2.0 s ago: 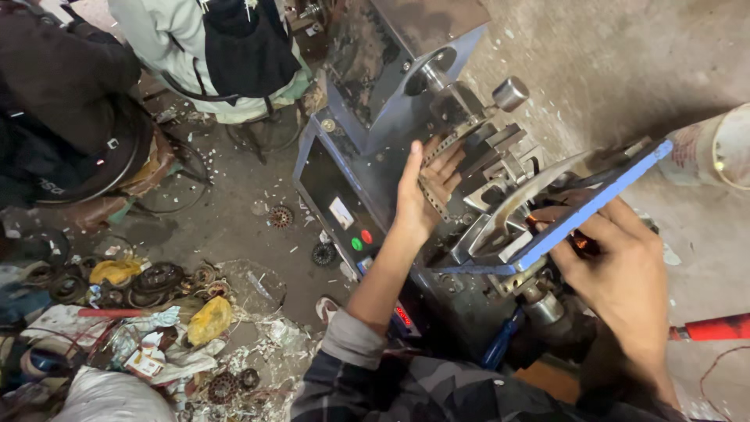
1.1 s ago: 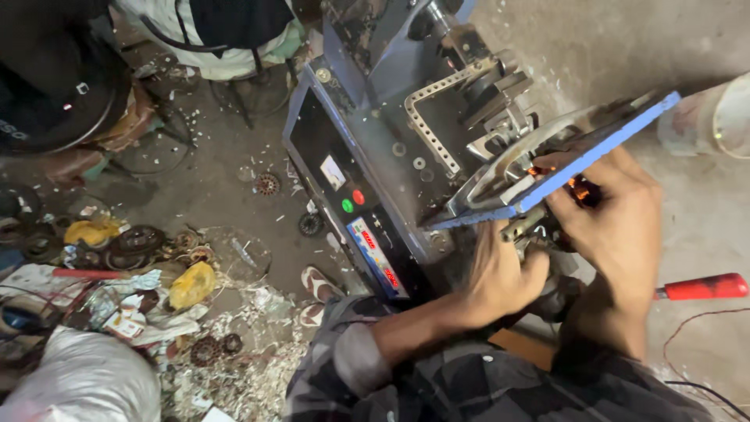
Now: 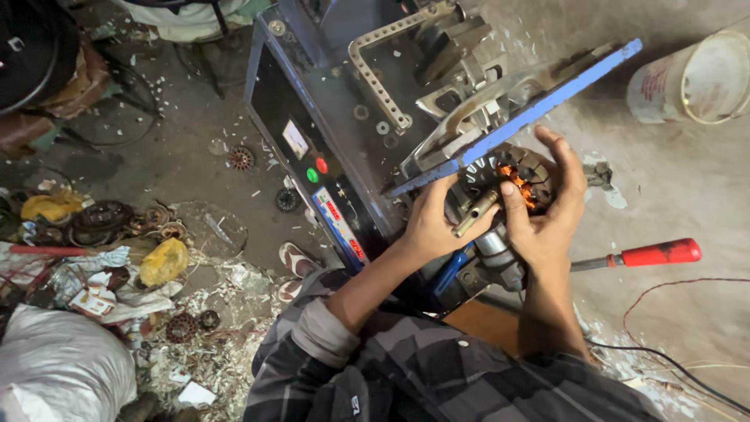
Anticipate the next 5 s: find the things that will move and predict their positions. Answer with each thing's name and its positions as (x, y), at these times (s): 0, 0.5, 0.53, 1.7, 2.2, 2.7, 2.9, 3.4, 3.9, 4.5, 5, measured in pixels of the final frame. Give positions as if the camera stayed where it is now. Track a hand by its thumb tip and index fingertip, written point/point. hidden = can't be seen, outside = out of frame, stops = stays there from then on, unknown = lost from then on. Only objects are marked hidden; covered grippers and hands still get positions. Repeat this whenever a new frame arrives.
copper-wound stator on a metal shaft: (516, 183) (520, 193) (520, 193) (515, 179) (536, 173) (546, 157) (548, 152) (542, 163) (522, 171) (518, 167) (538, 174)
left hand: (493, 211)/(470, 157) (489, 212)/(495, 169) (489, 212)/(494, 170) (495, 206)/(485, 165) (493, 140)/(514, 131) (513, 121)/(530, 106) (515, 117)/(533, 96) (477, 203)/(501, 193) (327, 194)/(317, 178) (403, 219)/(419, 218) (482, 165)/(507, 145)
right hand: (508, 187)/(559, 152) (503, 188)/(558, 166) (502, 186)/(557, 165) (506, 171)/(505, 160) (527, 162)/(538, 145) (530, 129)/(536, 118) (542, 120)/(551, 107) (535, 123)/(548, 103) (513, 143)/(520, 116) (504, 143)/(502, 116) (501, 146)/(504, 115)

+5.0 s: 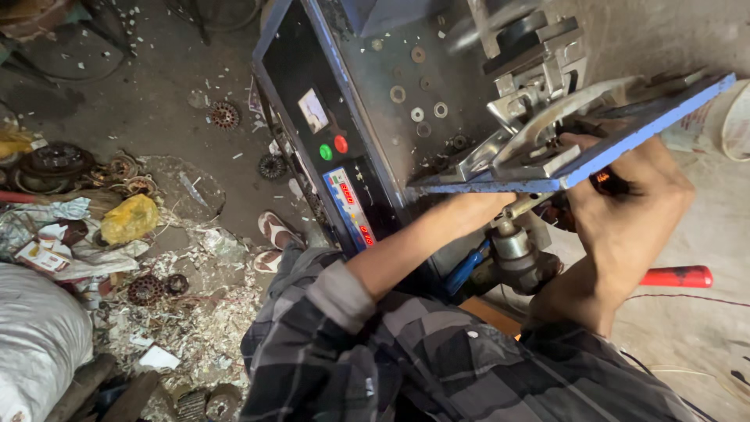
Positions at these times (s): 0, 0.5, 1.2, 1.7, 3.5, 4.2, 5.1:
left hand: (510, 166)/(536, 149) (530, 174)/(543, 159) (532, 171)/(543, 167) (530, 170)/(541, 168) (520, 162)/(526, 163) (496, 144)/(499, 128) (507, 160)/(512, 145)
right hand: (569, 161)/(581, 130) (575, 175)/(583, 146) (573, 166)/(579, 143) (567, 160)/(572, 140) unknown

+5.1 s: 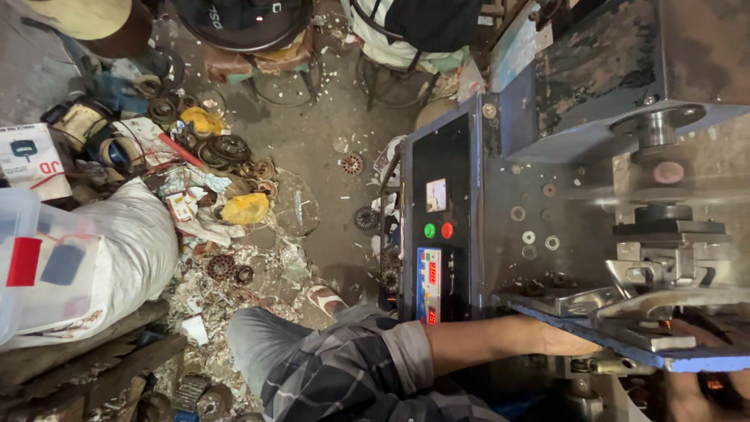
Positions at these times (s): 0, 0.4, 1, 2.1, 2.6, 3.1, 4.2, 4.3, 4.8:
copper-wound stator on a metal shaft: (674, 375) (670, 380) (670, 383) (681, 384) (694, 379) (670, 357) (671, 354) (673, 357) (666, 374)
left hand: (602, 319)/(613, 306) (598, 322)/(608, 310) (600, 330)/(610, 317) (600, 331)/(609, 314) (612, 305)/(623, 295) (626, 306)/(646, 300) (618, 307)/(632, 293) (621, 310)/(641, 298) (586, 300)/(618, 317)
right hand: (663, 342)/(666, 327) (674, 351)/(677, 335) (672, 358)/(675, 339) (672, 357)/(682, 342) (678, 347)/(693, 331) (676, 345)/(695, 330) (674, 340)/(699, 325) (674, 340)/(697, 323) (666, 351)/(687, 326)

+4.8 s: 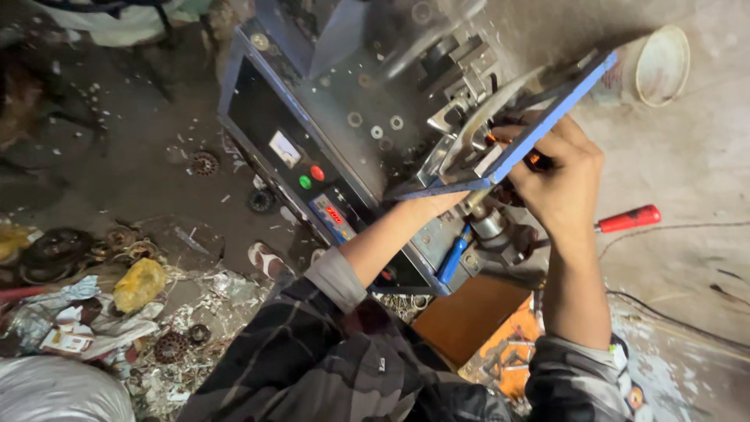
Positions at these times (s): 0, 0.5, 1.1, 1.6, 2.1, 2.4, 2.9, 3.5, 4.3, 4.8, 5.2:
copper-wound stator on a metal shaft: (519, 161) (518, 145) (504, 140) (517, 147) (517, 163) (517, 161) (514, 157) (511, 154) (513, 156) (511, 157) (512, 177)
perforated metal winding arm with counterweight: (431, 35) (431, 35) (431, 35) (431, 35) (431, 35) (431, 35) (431, 35) (455, 10) (486, 39) stops
left hand: (451, 143)/(478, 139) (486, 136)/(496, 127) (473, 129)/(483, 119) (467, 142)/(474, 128) (461, 240)/(479, 228) (426, 161)/(442, 136) outside outside (446, 207)/(444, 182) (500, 185)/(477, 144) (492, 200)/(492, 163)
right hand: (504, 153)/(504, 127) (503, 138)/(512, 120) (502, 142)/(509, 126) (505, 144)/(508, 122) (501, 148)/(504, 122) (501, 148)/(502, 122) (499, 143)/(507, 124) (498, 143)/(505, 122) (500, 146)/(508, 123) (505, 154)/(519, 135) (500, 171)/(527, 137)

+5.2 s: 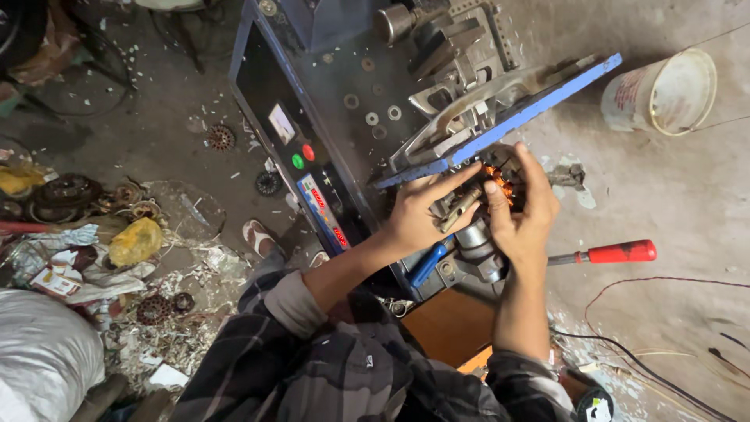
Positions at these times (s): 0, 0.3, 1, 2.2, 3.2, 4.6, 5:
copper-wound stator on a metal shaft: (497, 183) (495, 182) (508, 167) (518, 147) (520, 154) stops
left hand: (474, 205)/(476, 163) (467, 209)/(467, 160) (466, 146)/(485, 137) (479, 117)/(498, 102) (330, 207)/(331, 196) (479, 145)/(490, 131) (476, 145)/(489, 135)
right hand: (487, 176)/(520, 143) (486, 175)/(494, 165) (512, 157)/(525, 141) (509, 126)/(517, 115) (524, 130)/(530, 112) (500, 144)/(506, 119) (499, 143)/(506, 123)

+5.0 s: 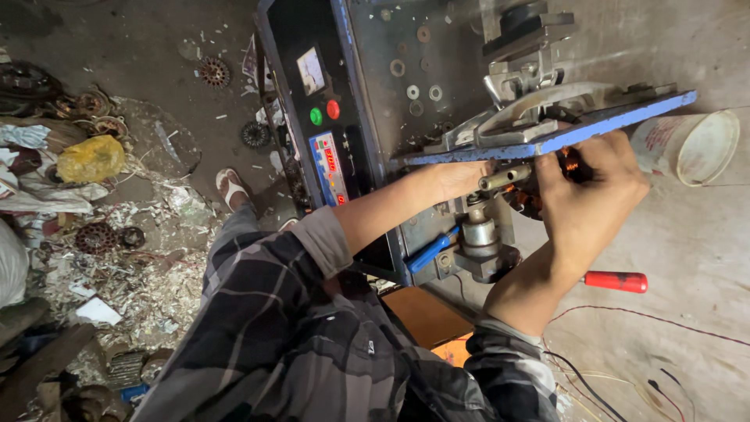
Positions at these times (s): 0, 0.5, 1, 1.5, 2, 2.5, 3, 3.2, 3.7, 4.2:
copper-wound stator on a metal shaft: (548, 172) (549, 173) (548, 172) (541, 172) (536, 162) (533, 148) (525, 150) (526, 145) (504, 147) (494, 137)
left hand: (500, 148)/(513, 142) (494, 163)/(513, 141) (496, 144)/(512, 139) (511, 157)/(520, 155) (505, 147)/(518, 133) (520, 128)/(527, 121) (492, 140)/(507, 117) (496, 129)/(507, 117) (477, 139)/(496, 116) (476, 118)/(494, 116)
right hand: (547, 149)/(562, 130) (545, 147)/(560, 127) (544, 145)/(559, 121) (544, 149)/(558, 125) (539, 147)/(563, 131) (527, 133)/(542, 123) (540, 141)/(561, 119) (538, 143)/(558, 121) (528, 146)/(540, 120) (523, 145)/(537, 123)

